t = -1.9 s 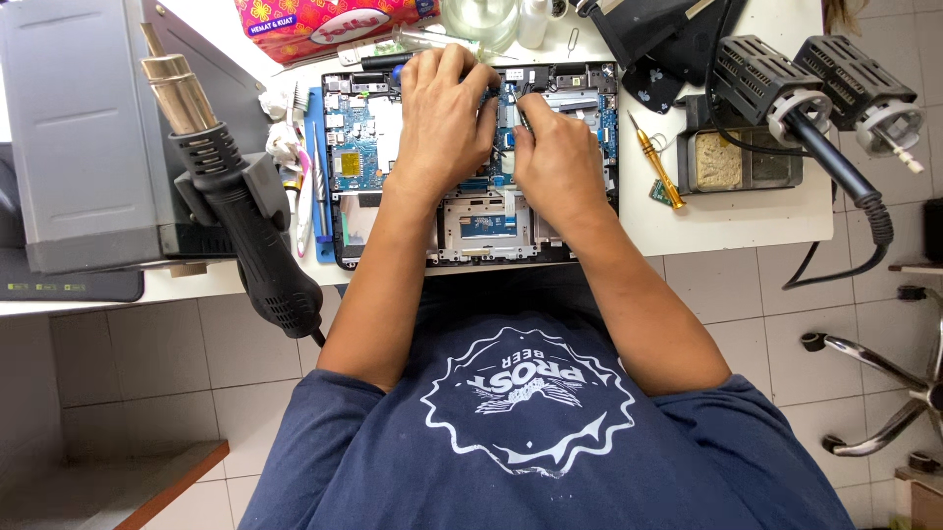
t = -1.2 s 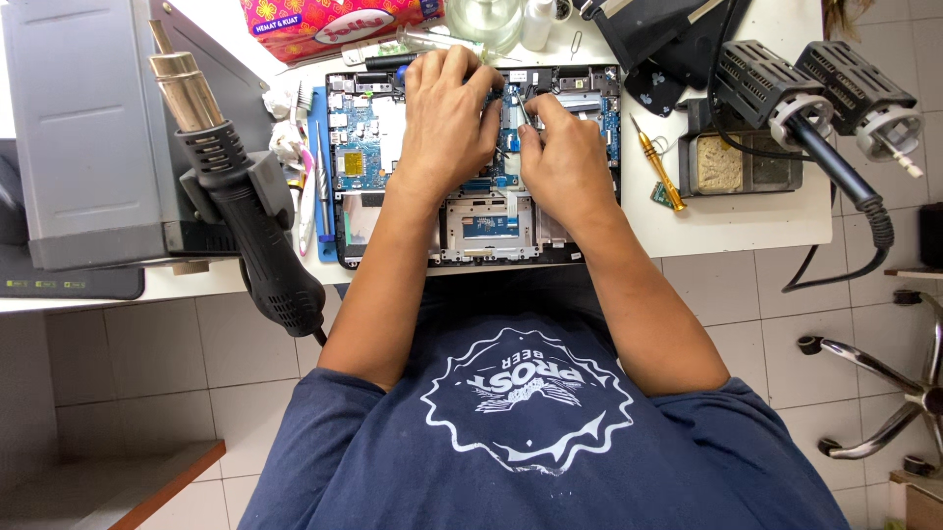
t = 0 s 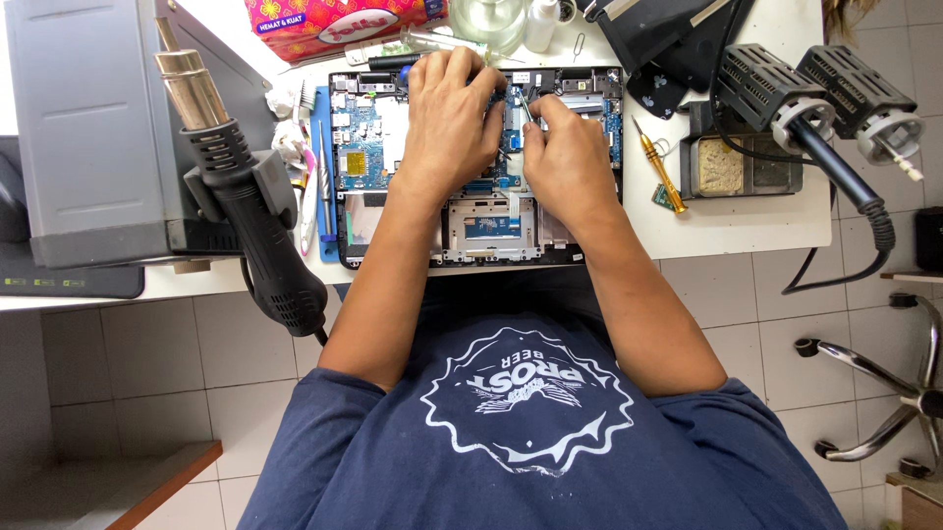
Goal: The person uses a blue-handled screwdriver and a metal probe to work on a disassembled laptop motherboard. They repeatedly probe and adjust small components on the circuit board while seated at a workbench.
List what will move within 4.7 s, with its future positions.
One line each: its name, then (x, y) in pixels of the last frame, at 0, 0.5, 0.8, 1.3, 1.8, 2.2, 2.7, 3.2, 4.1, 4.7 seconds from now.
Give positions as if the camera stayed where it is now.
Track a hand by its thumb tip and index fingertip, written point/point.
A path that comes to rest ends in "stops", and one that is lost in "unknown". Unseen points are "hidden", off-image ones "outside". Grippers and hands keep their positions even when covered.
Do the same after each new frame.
left hand: (501, 106)/(495, 90) (501, 106)/(495, 89) (501, 106)/(495, 90) (501, 106)/(494, 90) (500, 106)/(494, 89) (500, 107)/(494, 90) (500, 108)/(495, 89) (501, 108)/(495, 89) (485, 107)/(508, 96) (481, 111)/(507, 98)

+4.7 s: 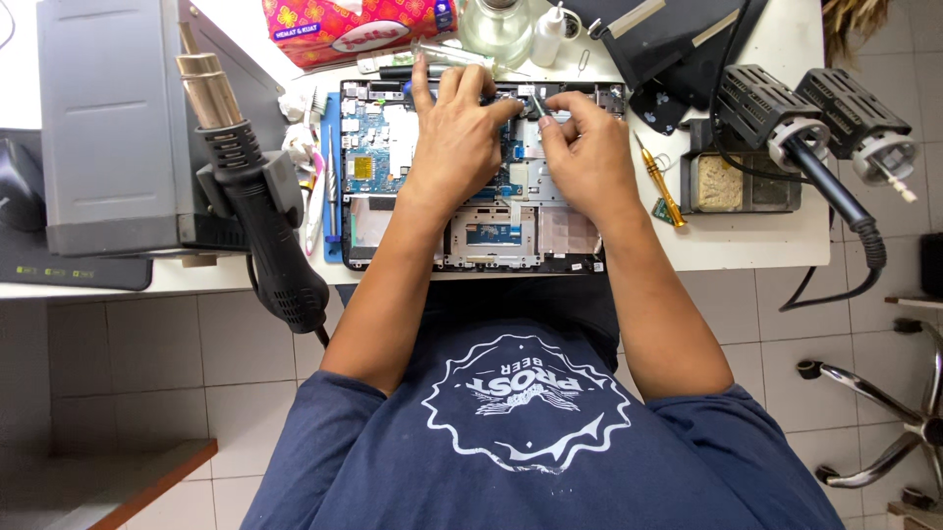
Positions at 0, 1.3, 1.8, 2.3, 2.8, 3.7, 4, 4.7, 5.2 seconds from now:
thin metal probe: (542, 112) (541, 170) (549, 182) (548, 183) (546, 168) stops
left hand: (492, 120)/(517, 109) (517, 156)/(510, 145) (516, 153)/(508, 148) (523, 143)/(515, 140) (513, 150)/(516, 143) (520, 154)/(522, 147) (516, 143)/(518, 151) (508, 129)/(522, 139) (513, 129)/(512, 142)
right hand: (545, 121)/(543, 108) (546, 176)/(541, 189) (549, 176)/(537, 192) (547, 176)/(553, 205) (551, 176)/(543, 190) (549, 175)/(549, 186) stops

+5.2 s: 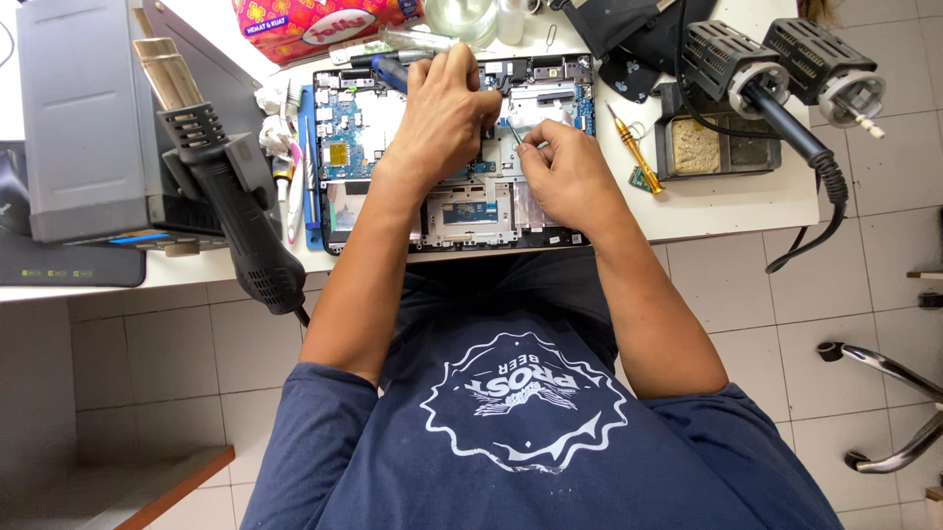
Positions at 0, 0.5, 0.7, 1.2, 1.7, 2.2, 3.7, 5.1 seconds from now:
left hand: (482, 108)/(483, 121) (477, 113)/(491, 123) (480, 113)/(489, 124) (488, 119)/(473, 117) (470, 123)/(471, 119) (467, 121)/(471, 118) (473, 121)/(470, 119) (468, 128)/(487, 123)

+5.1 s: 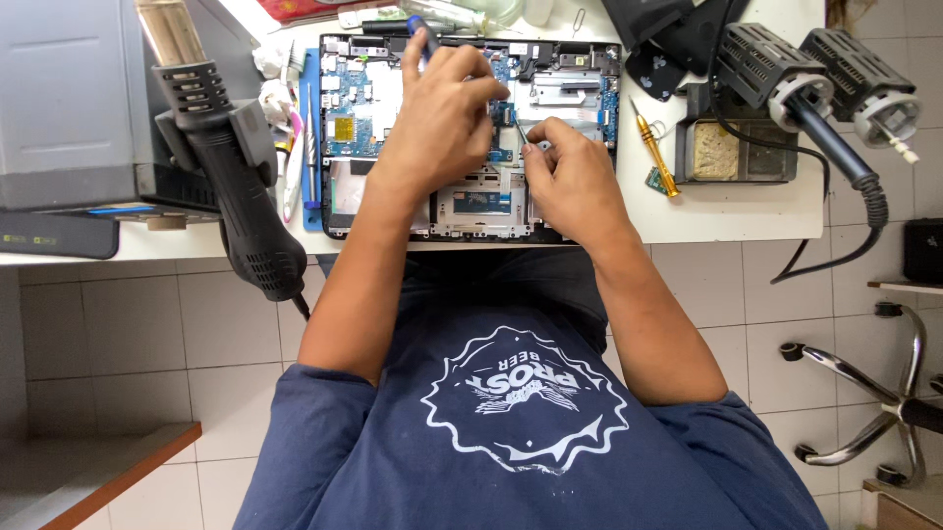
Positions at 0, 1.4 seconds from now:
thin metal probe: (523, 137) (511, 162)
blue-handled screwdriver: (427, 43) (441, 66)
left hand: (484, 111)/(503, 107) (461, 164)/(462, 152)
right hand: (529, 148)/(530, 150) (518, 172)/(509, 154)

